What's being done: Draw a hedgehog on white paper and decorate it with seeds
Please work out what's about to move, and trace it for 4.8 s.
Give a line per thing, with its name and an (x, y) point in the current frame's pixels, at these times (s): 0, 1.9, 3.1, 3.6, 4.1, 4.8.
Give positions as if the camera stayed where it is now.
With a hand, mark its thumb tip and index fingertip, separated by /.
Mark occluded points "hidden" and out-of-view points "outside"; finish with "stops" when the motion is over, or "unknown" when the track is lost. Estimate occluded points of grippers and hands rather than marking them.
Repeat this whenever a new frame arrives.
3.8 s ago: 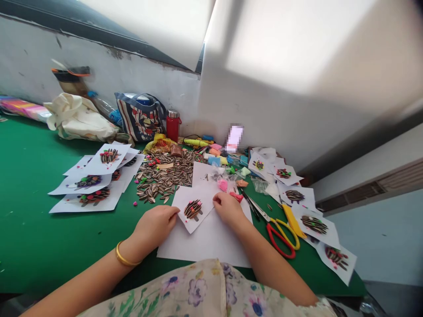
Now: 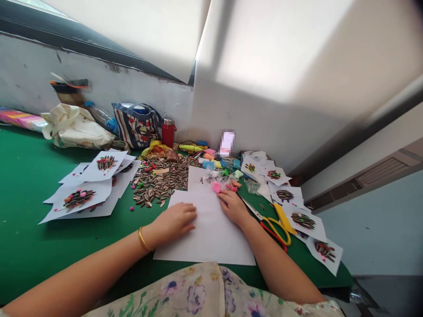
blank white paper sheet: (206, 227) (203, 207) (194, 202) (193, 182) (200, 174) (205, 189)
left hand: (191, 222)/(195, 215) (199, 199)/(198, 200) unknown
right hand: (222, 201)/(216, 196) (246, 182)/(232, 183) (215, 201)/(214, 195) (218, 192)/(216, 188) (218, 189)/(218, 187) (227, 188)/(226, 183)

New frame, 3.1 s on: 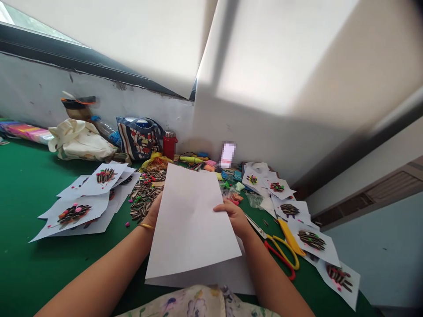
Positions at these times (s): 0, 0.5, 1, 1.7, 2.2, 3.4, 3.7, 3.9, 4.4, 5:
blank white paper sheet: (192, 222) (192, 201) (200, 192) (205, 208) (203, 209) (217, 241) (215, 238) (215, 241) (216, 240) (217, 243)
right hand: (216, 218)/(214, 211) (219, 208)/(216, 203) (219, 204)/(219, 202) (228, 203)/(227, 198) (226, 203)/(227, 199) (230, 218)/(227, 221) (229, 217)/(226, 217) (229, 217)/(226, 218) (228, 217)/(226, 216) (229, 221)/(226, 216)

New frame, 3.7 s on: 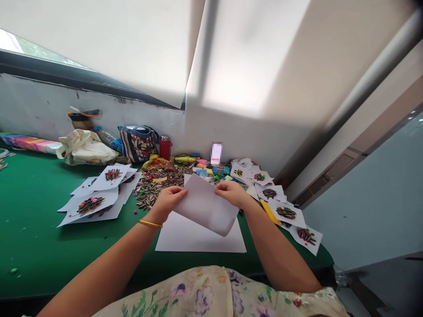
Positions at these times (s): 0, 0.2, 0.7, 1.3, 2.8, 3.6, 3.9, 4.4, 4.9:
blank white paper sheet: (206, 205) (206, 207) (206, 206) (207, 207) (205, 212) (205, 196) (208, 195) (205, 194) (204, 200)
left hand: (189, 190)/(187, 193) (189, 191)/(187, 193) (189, 190)/(187, 193) (191, 191)/(188, 193) (190, 192)/(187, 195) (198, 198)/(197, 193) (193, 196)/(190, 198) (189, 187)/(189, 189) (190, 185)/(192, 184)

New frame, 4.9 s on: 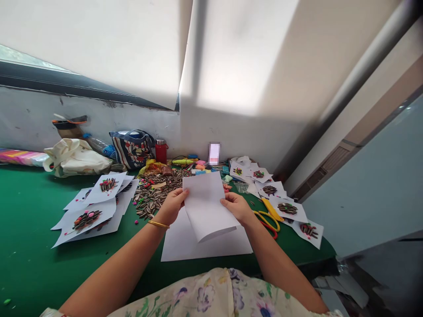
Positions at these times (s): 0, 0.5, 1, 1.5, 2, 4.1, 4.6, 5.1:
blank white paper sheet: (208, 205) (207, 211) (209, 207) (210, 204) (214, 201) (208, 205) (210, 211) (206, 194)
left hand: (192, 191)/(193, 189) (186, 188)/(184, 190) (192, 199)/(196, 201) (198, 210)/(199, 215) (200, 214)/(197, 219) unknown
right hand: (221, 201)/(219, 199) (219, 205)/(219, 205) (221, 203)/(221, 204) (224, 203)/(222, 203) (228, 202)/(226, 201) (236, 203)/(232, 205) (226, 209)/(224, 214) (223, 209)/(219, 208)

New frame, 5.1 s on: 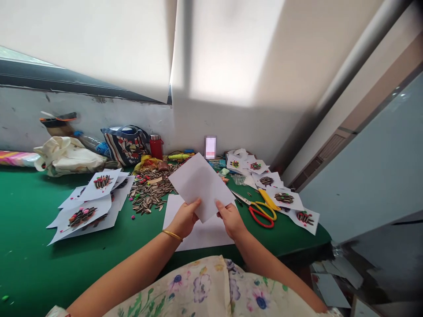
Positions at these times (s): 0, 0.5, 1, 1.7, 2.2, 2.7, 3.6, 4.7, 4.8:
blank white paper sheet: (201, 187) (184, 186) (178, 182) (173, 181) (174, 180) (177, 180) stops
scissors with red and yellow handles: (254, 206) (252, 206) (251, 199) (218, 220) (216, 219) (218, 214) (217, 214) (224, 217) (224, 217)
left hand: (201, 200)/(203, 195) (187, 196)/(185, 193) (180, 193)/(178, 188) (175, 191)/(173, 186) (176, 191)/(174, 187) (178, 190)/(178, 186) stops
right hand: (218, 200)/(214, 200) (260, 214)/(254, 205) (249, 210)/(250, 197) (223, 221)/(211, 221) (220, 219)/(208, 219) (226, 215)/(208, 214) (227, 215)/(208, 214) (233, 209)/(216, 219) (234, 209)/(217, 219)

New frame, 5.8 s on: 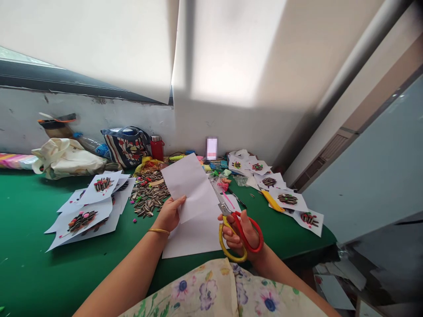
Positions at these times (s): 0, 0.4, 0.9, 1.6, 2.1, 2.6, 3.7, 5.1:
blank white paper sheet: (191, 188) (192, 190) (196, 192) (200, 196) stops
scissors with red and yellow handles: (230, 217) (228, 217) (229, 214) (229, 216) (230, 213) (230, 210) (230, 206) hidden
left hand: (187, 197)/(187, 191) (189, 199)/(189, 194) (192, 201)/(192, 197) (195, 205)/(196, 200) (197, 206)/(197, 200) (199, 208)/(200, 204) stops
right hand: (242, 209)/(222, 219) (245, 210)/(221, 220) (241, 209)/(222, 218) (244, 211)/(231, 224) (243, 211)/(231, 221) (245, 208)/(230, 217) (239, 206)/(221, 209) unknown

